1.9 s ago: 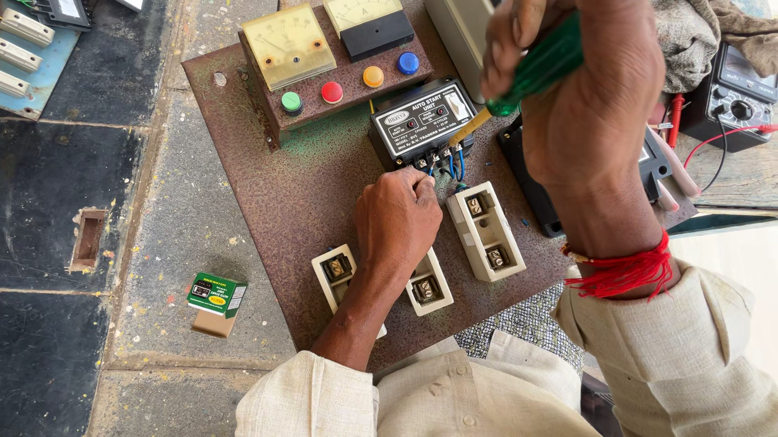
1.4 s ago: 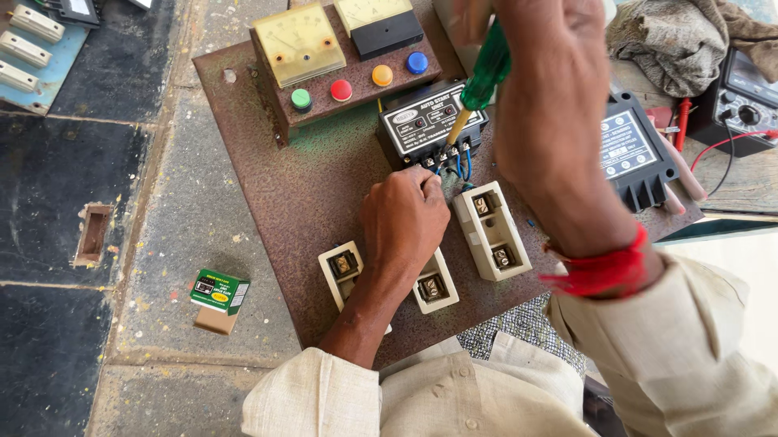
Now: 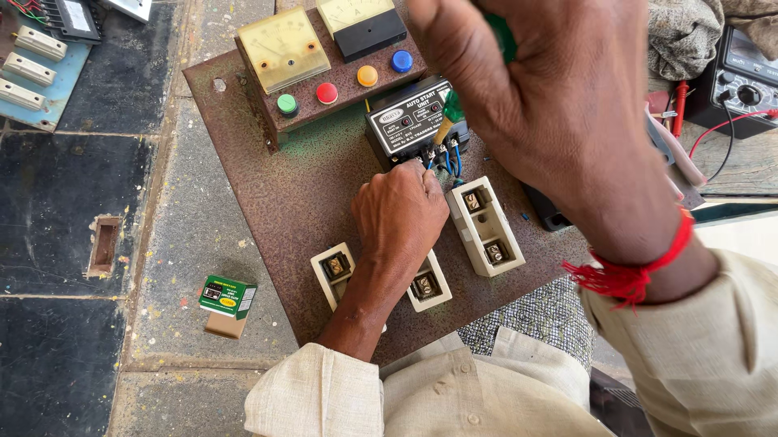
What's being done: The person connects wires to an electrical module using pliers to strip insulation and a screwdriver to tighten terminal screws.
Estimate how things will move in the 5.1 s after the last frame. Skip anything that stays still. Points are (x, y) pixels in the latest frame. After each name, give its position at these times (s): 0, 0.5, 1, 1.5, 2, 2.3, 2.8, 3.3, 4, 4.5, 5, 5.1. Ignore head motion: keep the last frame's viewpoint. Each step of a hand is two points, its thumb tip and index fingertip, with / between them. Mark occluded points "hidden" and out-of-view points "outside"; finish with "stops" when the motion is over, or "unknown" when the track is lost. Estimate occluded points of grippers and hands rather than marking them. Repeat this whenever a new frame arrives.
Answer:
green-handled screwdriver with yellow shaft: (456, 106) (508, 82) (554, 140) (539, 226) (542, 217) (544, 211) (543, 212) (541, 212) (532, 210) (527, 211) (551, 209) (547, 210)
left hand: (432, 174)/(424, 187) (431, 176)/(424, 188) (437, 180)/(426, 191) (457, 174)/(426, 194) (455, 176)/(432, 177) (455, 178)/(435, 171) (455, 177)/(435, 169) (456, 178)/(436, 170) (453, 176)/(437, 172) (462, 185)/(440, 188) (435, 179)/(430, 186) (435, 178)/(428, 190)
right hand: (438, 61)/(463, 47) (489, 106)/(518, 45) (575, 145)/(603, 128) (578, 264)/(564, 230) (573, 250)/(562, 233) (581, 238)/(567, 224) (586, 241)/(568, 222) (585, 238)/(568, 227) (539, 222)/(549, 202) (543, 226)/(548, 212) (566, 221)/(574, 205) (564, 224)/(570, 207)

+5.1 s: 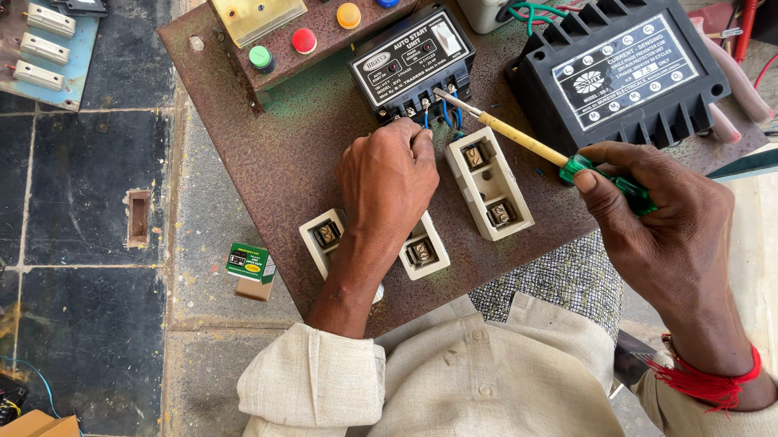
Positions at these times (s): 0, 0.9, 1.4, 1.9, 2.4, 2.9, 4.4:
green-handled screwdriver with yellow shaft: (559, 160) (551, 158) (587, 108) (552, 63) (520, 59) (446, 44) outside
left hand: (426, 132)/(421, 146) (427, 129)/(421, 143) (428, 125)/(425, 139) (430, 122)/(426, 133) (428, 123)/(425, 127) (426, 121)/(424, 126) (424, 123)/(425, 142)
right hand: (579, 176)/(589, 154) (571, 170)/(586, 151) (622, 110)/(666, 82) (606, 53)/(676, 5) (567, 43)/outside (474, 8)/outside outside

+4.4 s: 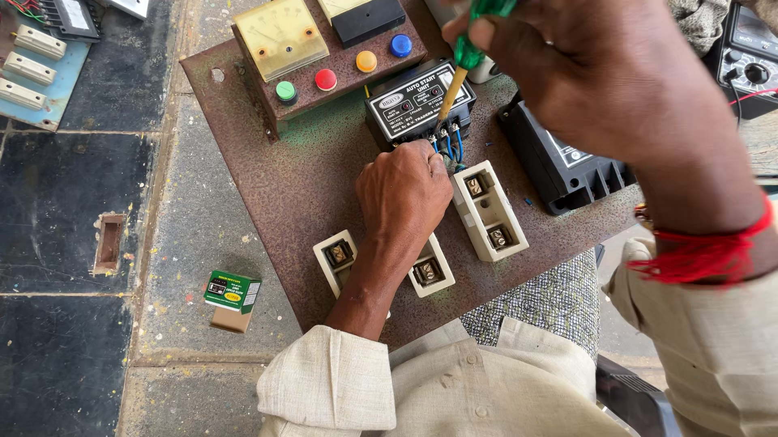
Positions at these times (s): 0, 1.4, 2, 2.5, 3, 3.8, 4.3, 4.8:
green-handled screwdriver with yellow shaft: (468, 55) (492, 72) (491, 58) (478, 55) (480, 62) (492, 41) (498, 53) (476, 50)
left hand: (435, 159)/(433, 175) (435, 157)/(432, 164) (446, 124)/(447, 104) (445, 122)/(442, 108) (459, 126)/(448, 114) (462, 126)/(455, 114) (461, 131)/(450, 116) (453, 126)/(450, 117)
right hand: (469, 25)/outside (499, 50)/(512, 17) (495, 28)/(477, 25) (493, 22)/(458, 17) outside/(466, 33) outside/(494, 36) outside/(498, 34) outside/(452, 27)

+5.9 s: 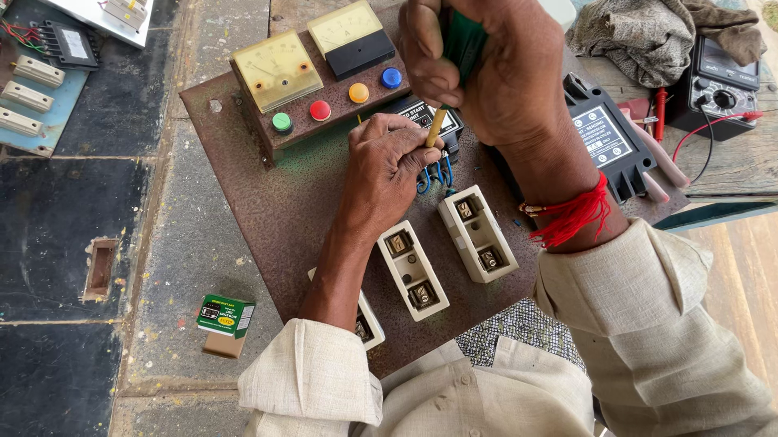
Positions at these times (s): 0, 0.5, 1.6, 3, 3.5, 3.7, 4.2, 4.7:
green-handled screwdriver with yellow shaft: (455, 75) (450, 83) (463, 86) (454, 128) (453, 129) (477, 82) (484, 77) (496, 75)
left hand: (438, 153)/(439, 138) (440, 153)/(439, 138) (455, 146)/(448, 133) (451, 150)/(449, 139) (453, 151)/(448, 137) (455, 153)/(451, 141) stops
right hand: outside/(449, 65) outside/(434, 68) outside/(465, 32) outside/(473, 70) outside/(465, 71) outside/(459, 56) outside/(462, 55) outside/(489, 76)

